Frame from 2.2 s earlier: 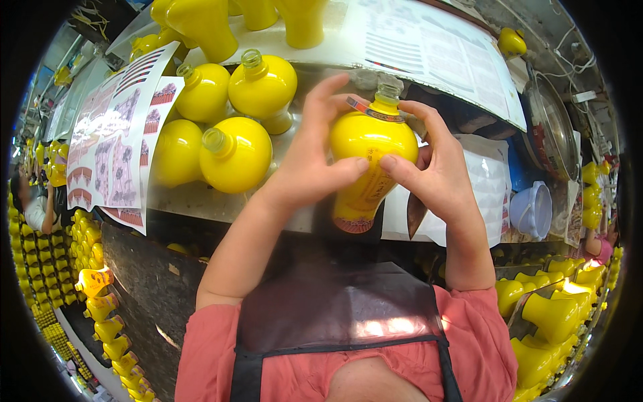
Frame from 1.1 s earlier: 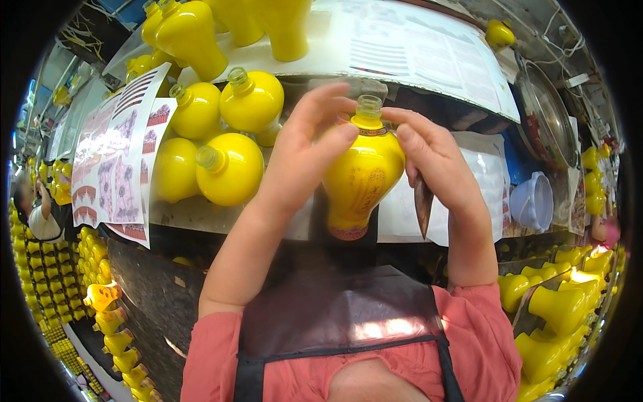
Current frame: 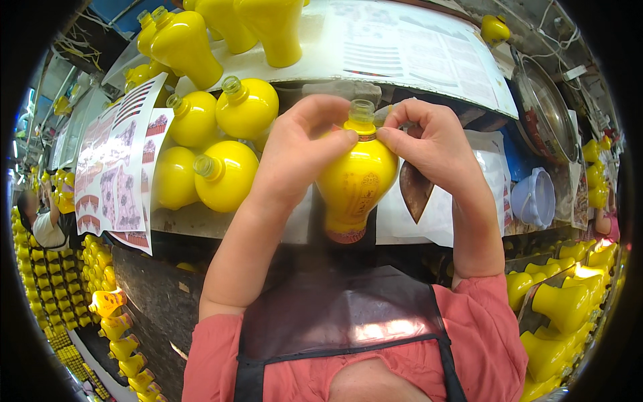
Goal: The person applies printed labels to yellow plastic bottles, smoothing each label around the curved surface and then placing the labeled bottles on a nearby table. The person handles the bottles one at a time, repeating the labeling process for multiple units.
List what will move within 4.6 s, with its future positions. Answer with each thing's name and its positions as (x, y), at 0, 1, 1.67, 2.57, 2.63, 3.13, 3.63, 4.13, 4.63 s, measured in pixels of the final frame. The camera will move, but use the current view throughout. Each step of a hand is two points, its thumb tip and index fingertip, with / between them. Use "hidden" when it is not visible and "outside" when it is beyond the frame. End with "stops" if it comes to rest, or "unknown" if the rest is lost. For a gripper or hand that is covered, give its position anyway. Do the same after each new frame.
narrow dark patterned label strip: (366, 138) (362, 138) (367, 142) (365, 145) (365, 145) (360, 149) (366, 155) stops
brown flat scraper: (415, 188) (415, 191) (421, 174) (422, 128) (425, 141) (417, 196) (419, 200) stops
small gray cloth: (385, 113) (391, 110) hidden (458, 90) (452, 91) (394, 111) (400, 116) stops
left hand: (352, 133)/(346, 110) (348, 134)/(346, 111) (350, 139)/(347, 114) (345, 139)/(347, 113) (345, 140)/(348, 114) (339, 140)/(339, 110) (347, 139)/(342, 105) (330, 129)/(326, 106) (344, 161)/(343, 144)
right hand: (385, 135)/(391, 136) (381, 139)/(374, 133) (397, 105)/(382, 119) (431, 111)/(428, 99) (424, 116)/(422, 108) (380, 153)/(376, 134) stops

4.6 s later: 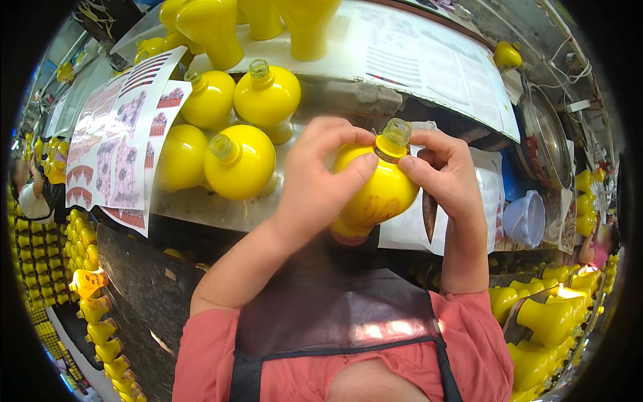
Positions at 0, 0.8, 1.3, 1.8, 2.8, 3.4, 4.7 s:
yellow bottle with printed decals: (377, 186) (375, 175) (372, 183) (379, 200) (374, 207) (375, 198) (367, 184)
narrow dark patterned label strip: (386, 157) (388, 139) (382, 158) (396, 174) (395, 176) (380, 188) (380, 163)
brown flat scraper: (429, 209) (430, 197) (424, 213) (426, 228) (416, 237) (420, 223) (401, 228)
small gray cloth: (423, 126) (421, 120) (423, 129) (426, 141) (427, 146) (434, 140) (434, 142)
left hand: (365, 161)/(365, 144) (354, 134)/(375, 125) (352, 128)/(371, 125) (398, 163)/(387, 135) (388, 177)/(382, 154) (381, 169)/(381, 153) (369, 159)/(381, 123)
right hand: (400, 160)/(395, 141) (402, 146)/(395, 131) (399, 166)/(395, 144) (403, 179)/(403, 162) (401, 175)/(402, 167) (407, 168)/(403, 158) (390, 173)/(398, 166)

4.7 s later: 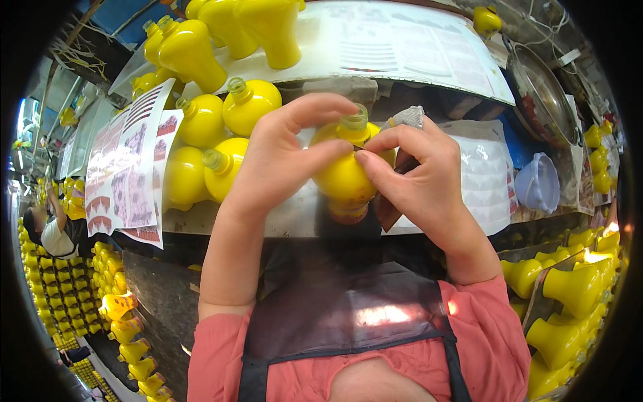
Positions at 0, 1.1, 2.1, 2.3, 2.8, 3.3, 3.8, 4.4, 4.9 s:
yellow bottle with printed decals: (348, 171) (351, 171) (348, 163) (349, 159) (350, 160) (350, 160) (353, 159) stops
narrow dark patterned label strip: (357, 149) (360, 149) (354, 123) (349, 126) (350, 125) (351, 125) (352, 124) (354, 127) (354, 132)
brown flat scraper: (389, 209) (411, 192) (401, 192) (400, 180) (395, 173) (394, 175) (398, 175) (414, 169) (414, 170)
small gray cloth: (406, 118) (410, 107) (399, 102) (399, 96) (395, 87) (395, 87) (390, 88) stops
left hand: (345, 147)/(350, 111) (347, 154)/(349, 116) (344, 126)/(335, 99) (332, 124)/(335, 96) (339, 122)/(339, 92) (341, 122)/(341, 93) (340, 124)/(341, 96) (341, 125)/(346, 96) (341, 128)/(347, 96)
right hand: (369, 156)/(375, 149) (385, 148)/(379, 131) (366, 152)/(365, 117) (370, 127)/(366, 109) (363, 116)/(368, 111) (366, 115)/(367, 113) (367, 113)/(367, 110) (367, 121)/(370, 108) (369, 128)/(373, 115)

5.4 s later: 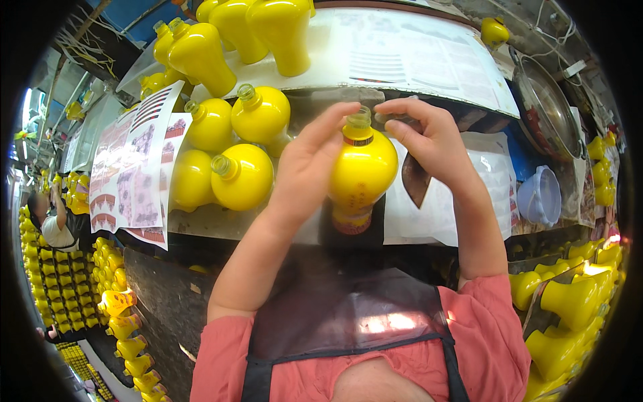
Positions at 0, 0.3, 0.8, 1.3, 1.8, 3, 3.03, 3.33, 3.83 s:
yellow bottle with printed decals: (361, 171) (353, 179) (356, 187) (356, 193) (354, 200) (355, 210) (356, 211) (354, 208) (351, 209)
narrow dark patterned label strip: (359, 142) (359, 147) (358, 156) (358, 165) hidden hidden hidden hidden hidden
brown flat scraper: (416, 179) (398, 229) (406, 220) (399, 227) (394, 257) (396, 263) (397, 265) (390, 263) (390, 256)
small gray cloth: (390, 117) (362, 149) (384, 141) (380, 149) (370, 177) (382, 190) (382, 194) (374, 191) (380, 182)
left hand: (340, 132)/(355, 108) (341, 126)/(356, 114) (356, 141)/(349, 124) (350, 152)/(352, 135) (363, 154)/(349, 137) (368, 168)/(356, 151) (370, 169)/(356, 152) (366, 169)/(349, 156) (369, 170)/(357, 148)
right hand: (391, 126)/(381, 108) (382, 170)/(369, 153) (398, 158)/(387, 141) (390, 164)/(381, 149) (392, 189)/(383, 174) (398, 202)/(388, 194) (398, 204)/(387, 197) (388, 210)/(380, 197) (388, 198)/(380, 190)

